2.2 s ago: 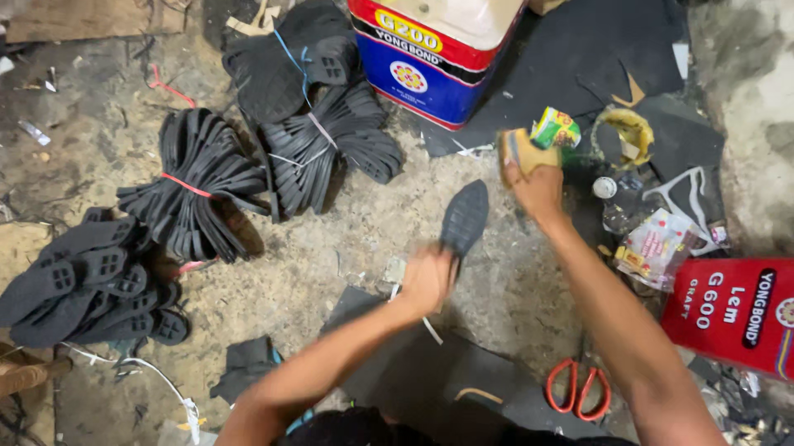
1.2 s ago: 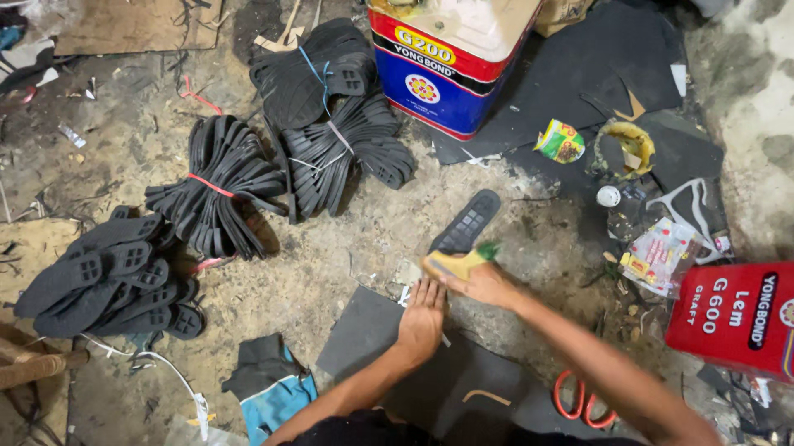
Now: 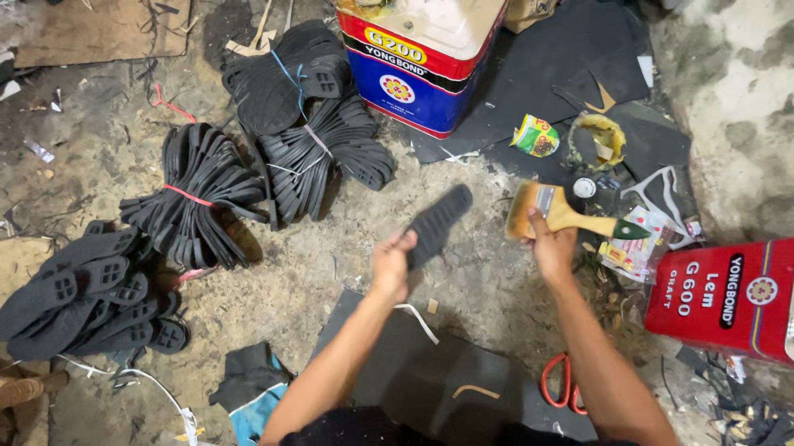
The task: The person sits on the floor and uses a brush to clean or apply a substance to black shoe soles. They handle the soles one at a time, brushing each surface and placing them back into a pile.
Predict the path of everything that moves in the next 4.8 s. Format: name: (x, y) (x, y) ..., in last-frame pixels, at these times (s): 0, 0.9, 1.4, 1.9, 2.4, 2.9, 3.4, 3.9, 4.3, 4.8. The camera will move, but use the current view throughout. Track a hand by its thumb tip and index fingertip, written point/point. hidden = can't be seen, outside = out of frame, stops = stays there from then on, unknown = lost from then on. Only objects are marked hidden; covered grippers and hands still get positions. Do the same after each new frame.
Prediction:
wide paintbrush with green-tipped wooden handle: (561, 217) (582, 202) (507, 227) (462, 257) (484, 223) (488, 218) (510, 201) (549, 209) (547, 215) (536, 222)
black rubber shoe sole: (433, 228) (436, 241) (459, 229) (459, 242) (451, 247) (450, 248) (458, 242) (461, 238) (301, 212) (71, 284)
left hand: (414, 231)/(415, 223) (419, 267)/(426, 252) (445, 287)/(445, 255) (433, 309)/(434, 281) (436, 313)/(435, 282) (426, 310)/(425, 281) (429, 306)/(427, 278) (438, 280)/(432, 257) (282, 249)/(289, 243) (291, 201)/(263, 187)
right hand: (532, 208)/(537, 207) (553, 191)/(561, 183) (482, 228)/(481, 232) (463, 247)/(468, 230) (472, 234)/(488, 236) (467, 229)/(468, 214) (505, 201)/(519, 190) (519, 215)/(525, 226) (515, 216)/(518, 219) (505, 225)/(507, 230)

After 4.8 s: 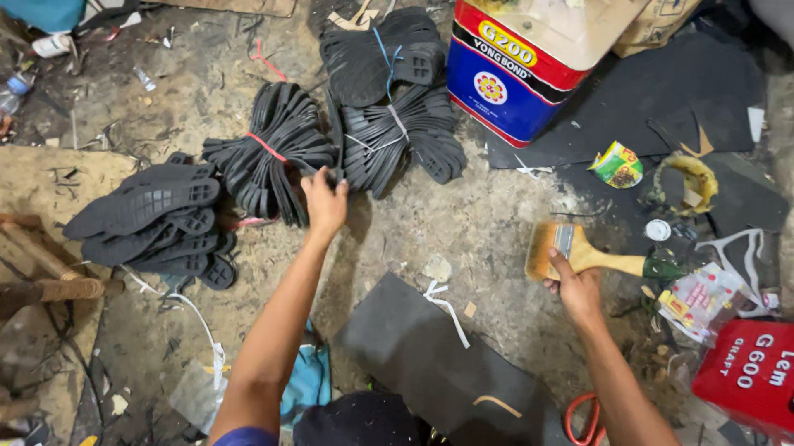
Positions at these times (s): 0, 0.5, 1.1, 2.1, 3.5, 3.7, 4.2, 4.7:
wide paintbrush with green-tipped wooden handle: (586, 255) (573, 261) (486, 297) (539, 206) (629, 275) (631, 268) (501, 249) (519, 220)
black rubber shoe sole: (337, 142) (431, 212) (502, 266) (494, 258) (520, 251) (520, 230) (474, 257) (475, 256)
left hand: (347, 176)/(324, 157) (457, 259)/(447, 261) (452, 311)/(460, 289) (453, 323)/(460, 291) (538, 239)/(529, 224) (486, 251)/(476, 220) (442, 327)/(449, 297) (450, 321)/(455, 295)
right hand: (552, 250)/(552, 255) (543, 259)/(543, 266) (493, 289)/(499, 276) (516, 229)/(524, 228) (598, 256)/(597, 261) (600, 251)/(602, 252) (493, 255)/(500, 244) (505, 221)/(515, 214)

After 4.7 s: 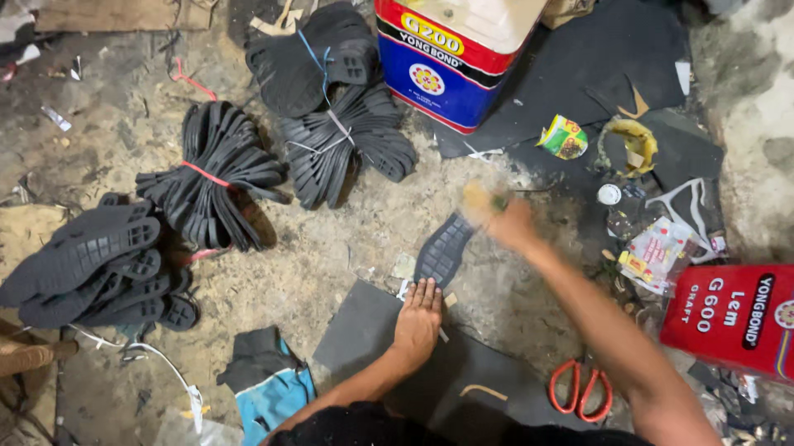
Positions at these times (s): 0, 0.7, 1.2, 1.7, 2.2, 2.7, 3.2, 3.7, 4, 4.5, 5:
wide paintbrush with green-tipped wooden handle: (484, 202) (556, 234) (543, 232) (575, 221) (586, 219) (578, 216) (462, 262) (527, 220) (554, 223) (500, 180) (502, 180)
black rubber shoe sole: (447, 245) (451, 240) (446, 231) (153, 264) (391, 159) (430, 245) (447, 262) (476, 226) (460, 227) stops
left hand: (434, 311)/(435, 285) (430, 277)/(416, 233) (438, 244)/(437, 239) (330, 254)/(314, 260) (385, 223)/(378, 191) (420, 280)/(439, 257) (423, 281)/(423, 266) (462, 282)/(447, 240) (439, 285)/(438, 261) (439, 302)/(437, 271) (439, 305)/(438, 274)
right hand: (470, 205)/(479, 196) (528, 227)/(531, 229) (512, 231)/(514, 233) (545, 215)/(544, 216) (552, 213)/(552, 211) (545, 212)/(553, 208) (458, 270)/(464, 257) (492, 231)/(489, 237) (525, 212)/(523, 219) (489, 199)/(496, 186) (500, 180)/(517, 185)

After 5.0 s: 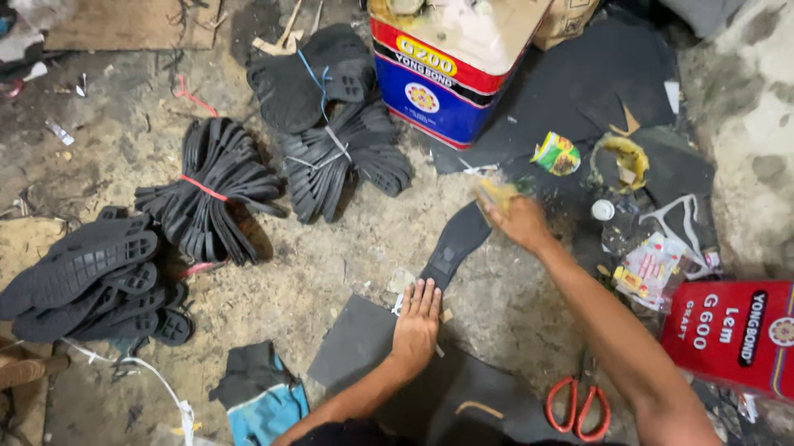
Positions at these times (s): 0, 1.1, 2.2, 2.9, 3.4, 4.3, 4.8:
wide paintbrush with green-tipped wooden handle: (499, 196) (522, 187) (503, 258) (494, 270) (475, 284) stops
black rubber shoe sole: (457, 243) (455, 246) (400, 245) (73, 276) stops
bundle of black soles with red tie: (206, 190) (206, 190) (206, 190) (206, 190) (220, 187) (217, 188) (235, 229)
red-handled scissors: (579, 394) (579, 394) (579, 394) (579, 394) (579, 394) (577, 390) (617, 401)
left hand: (436, 320)/(435, 288) (421, 324)/(426, 291) (382, 250)/(397, 235) (266, 228)/(256, 211) (218, 167)/(212, 176) (216, 158)/(202, 177) (235, 228)/(230, 239)
right hand: (497, 195)/(513, 201) (499, 189)/(510, 183) (484, 261)/(488, 260) (481, 283)/(491, 287) (575, 340)/(591, 322) (566, 390)/(600, 372) (601, 387)/(624, 377)

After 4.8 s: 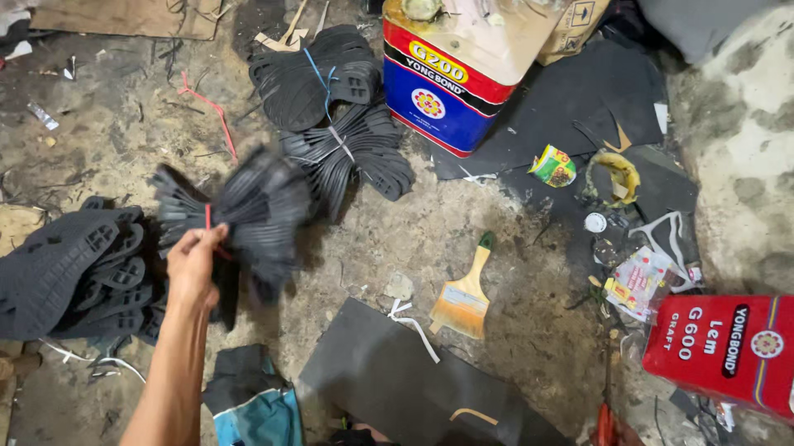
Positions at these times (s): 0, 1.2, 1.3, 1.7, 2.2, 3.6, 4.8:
wide paintbrush with green-tipped wooden handle: (465, 294) (465, 294) (465, 294) (465, 294) (465, 294) (523, 284) (448, 292)
black rubber shoe sole: hidden hidden hidden hidden hidden (443, 238) (462, 264)
bundle of black soles with red tie: (226, 227) (387, 269) (387, 269) (386, 272) (363, 271) (321, 289) (321, 289)
red-handled scissors: (607, 409) (427, 341) (425, 336) (454, 349) (584, 421) hidden outside
left hand: (224, 225)/(218, 236) (374, 285)/(366, 272) (374, 285)/(366, 273) (350, 269)/(349, 254) (410, 282)/(403, 281) (423, 274)/(414, 249) (435, 349)/(433, 321)
right hand: (583, 396)/(604, 386) (428, 326)/(420, 358) (425, 323)/(419, 353) (453, 340)/(448, 351) (567, 405)/(578, 397) (505, 298)/(525, 304) (455, 284)/(450, 274)

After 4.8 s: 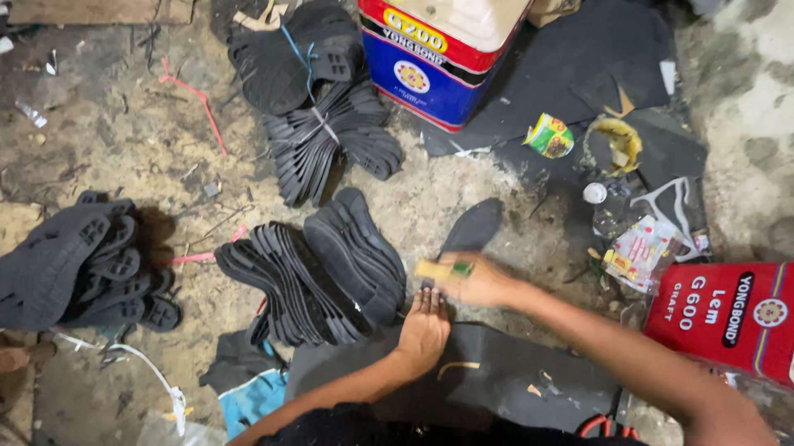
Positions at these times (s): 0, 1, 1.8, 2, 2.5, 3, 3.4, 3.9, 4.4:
wide paintbrush with green-tipped wooden handle: (444, 270) (572, 239) (495, 222) (485, 216) (437, 276) (564, 244) (618, 237) (607, 235) (607, 231)
black rubber shoe sole: (464, 240) (467, 247) (446, 254) (447, 254) (458, 240) (462, 239) (239, 152) (431, 206) (429, 224)
left hand: (439, 325)/(437, 297) (485, 238)/(480, 223) (427, 311)/(428, 280) (430, 310)/(430, 281) (428, 309)/(427, 283) (446, 279)/(433, 250) (286, 184)/(253, 152) (421, 239)/(430, 223) (420, 263)/(447, 229)
right hand: (456, 261)/(451, 251) (538, 227)/(547, 222) (486, 228)/(489, 217) (474, 232)/(467, 208) (444, 266)/(445, 256) (530, 235)/(535, 234) (582, 224)/(603, 211) (568, 218)/(588, 200) (571, 214)/(590, 197)

